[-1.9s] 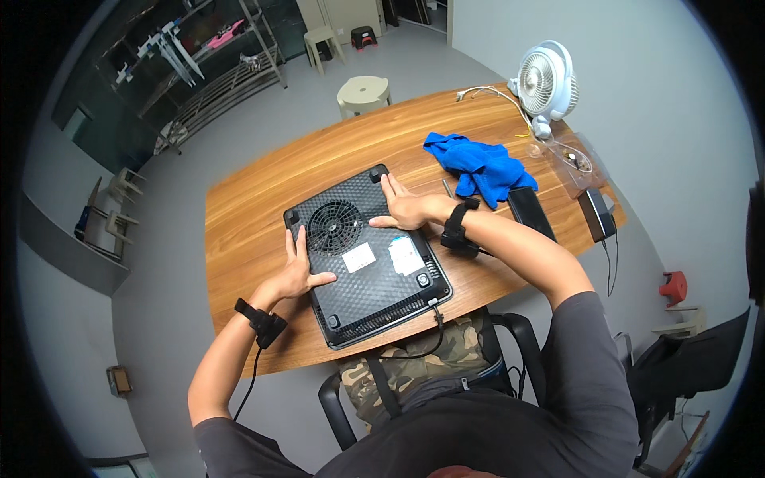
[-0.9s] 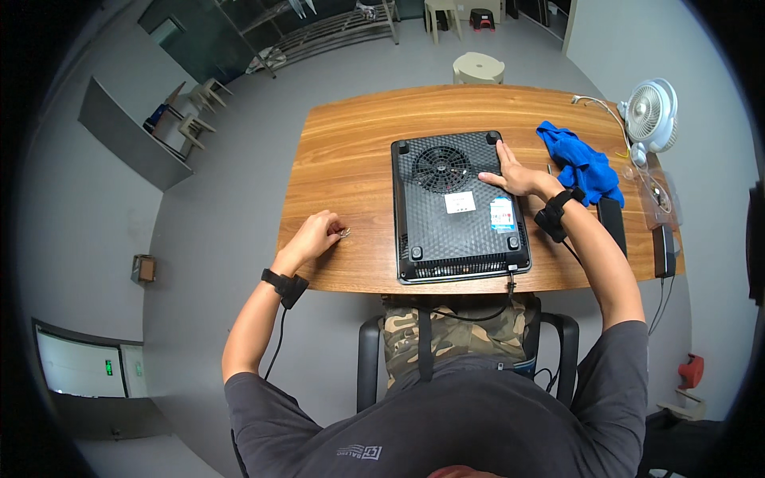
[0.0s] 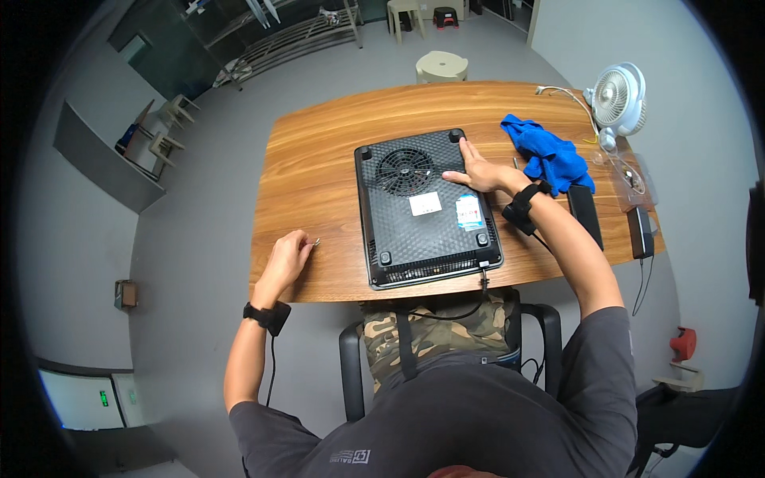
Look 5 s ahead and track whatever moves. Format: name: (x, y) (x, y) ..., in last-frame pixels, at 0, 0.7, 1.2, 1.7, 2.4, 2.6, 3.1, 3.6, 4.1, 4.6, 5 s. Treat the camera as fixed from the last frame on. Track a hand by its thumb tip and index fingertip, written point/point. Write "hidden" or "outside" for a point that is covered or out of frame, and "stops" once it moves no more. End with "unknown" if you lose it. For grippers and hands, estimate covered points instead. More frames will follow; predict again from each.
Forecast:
screwdriver with stars-and-stripes handle: (516, 165) (520, 187) (511, 168) (459, 222) (462, 221) (463, 220) (469, 222) (480, 211) (503, 227) (530, 235) (518, 235)
small metal screw: (316, 243) (367, 237) (387, 234) (400, 227) (410, 226) (413, 225) (418, 227) (436, 238) (471, 244) (510, 252) (499, 251)
left hand: (309, 246)/(306, 244) (361, 239)/(364, 236) (383, 236)/(381, 230) (395, 229)/(396, 224) (404, 231)/(407, 225) (406, 229)/(409, 224) (413, 230)/(417, 227) (435, 242)/(441, 225) (473, 264)/(481, 242) (462, 263)/(489, 236) (460, 263)/(488, 236)
right hand: (442, 177)/(464, 140) (512, 205)/(528, 186) (527, 183)/(524, 165) (490, 227)/(478, 206) (490, 227)/(480, 209) (491, 227)/(480, 208) (495, 227)/(486, 208) (501, 205)/(497, 187) (503, 226)/(506, 193) (530, 250)/(534, 217) (520, 255)/(521, 222)

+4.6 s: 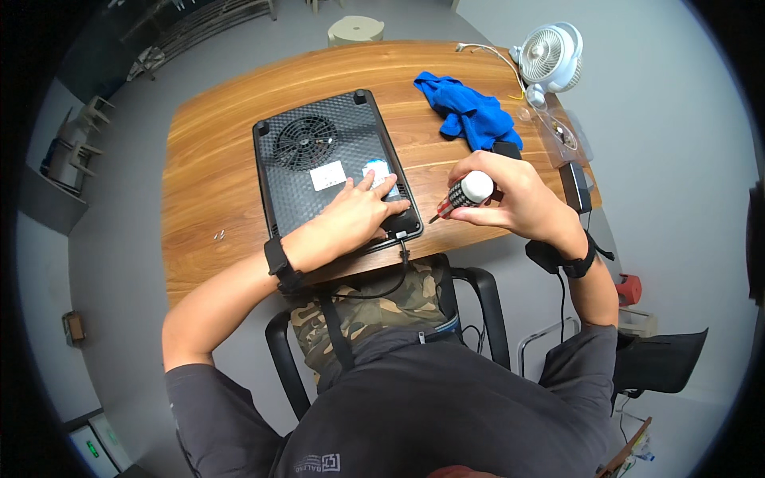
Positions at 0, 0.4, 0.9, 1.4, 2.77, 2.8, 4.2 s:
screwdriver with stars-and-stripes handle: (453, 201) (439, 204) (429, 205) (437, 201) hidden hidden hidden
right hand: (455, 217)/(456, 178) (443, 224)/(441, 185) (429, 225)/(425, 182) (449, 211)/(453, 181) (427, 206)/(436, 180) (427, 209)/(435, 183) (418, 209)/(426, 185)

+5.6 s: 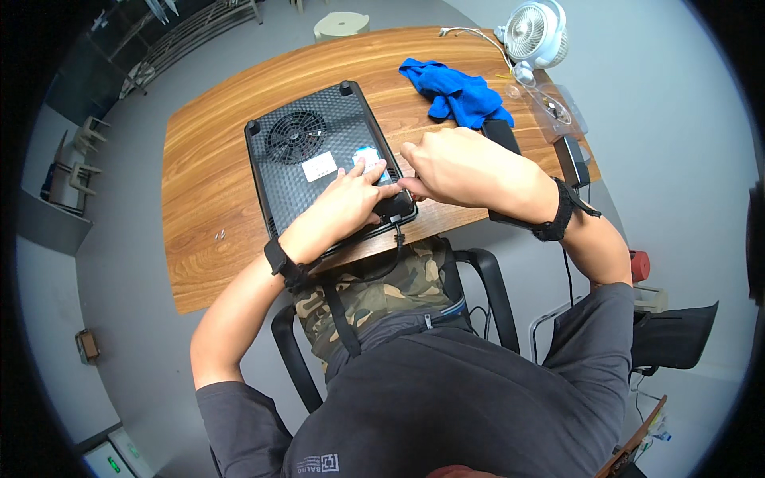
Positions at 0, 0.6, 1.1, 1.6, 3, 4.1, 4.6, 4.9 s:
screwdriver with stars-and-stripes handle: hidden (421, 188) (423, 188) (426, 193) (336, 172) (268, 187) (276, 184) (278, 178)
small metal screw: hidden hidden hidden hidden hidden (243, 221) (261, 209) (258, 205)
left hand: (372, 219)/(397, 185) (378, 219)/(402, 183) (377, 220)/(403, 183) (377, 220)/(402, 185) (236, 219)/(236, 212) (239, 223)/(240, 223) (254, 213)/(259, 206) (251, 211)/(258, 206)
right hand: (420, 189)/(419, 161) (420, 188)/(435, 163) (424, 196)/(438, 166) (424, 191)/(465, 172) (344, 164)/(386, 134) (283, 186)/(305, 148) (294, 180)/(305, 146) (298, 173)/(309, 142)

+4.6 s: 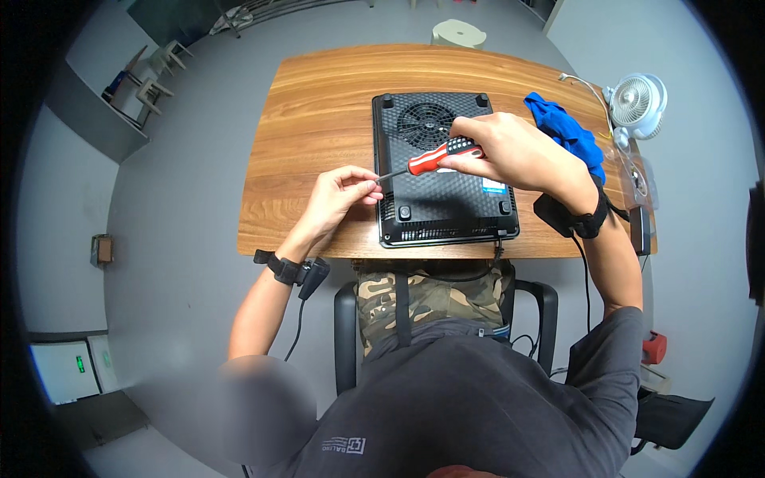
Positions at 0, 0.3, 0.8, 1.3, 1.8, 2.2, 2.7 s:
screwdriver with stars-and-stripes handle: (426, 163) (429, 159) (430, 152) (432, 159) (441, 178) (418, 205) (387, 220)
small metal screw: (378, 180) (377, 175) (372, 169) (384, 179) (381, 204) (373, 229) (369, 240)
left hand: (370, 182)/(375, 177) (369, 179)/(374, 176) (364, 173)/(366, 167) (375, 183)/(382, 176) (397, 223)/(404, 170) stops
right hand: (449, 166)/(463, 140) (454, 162)/(466, 138) (457, 152)/(468, 134) (460, 158)/(465, 135) (466, 182)/(472, 146) (435, 213)/(446, 175) (401, 222)/(398, 198)

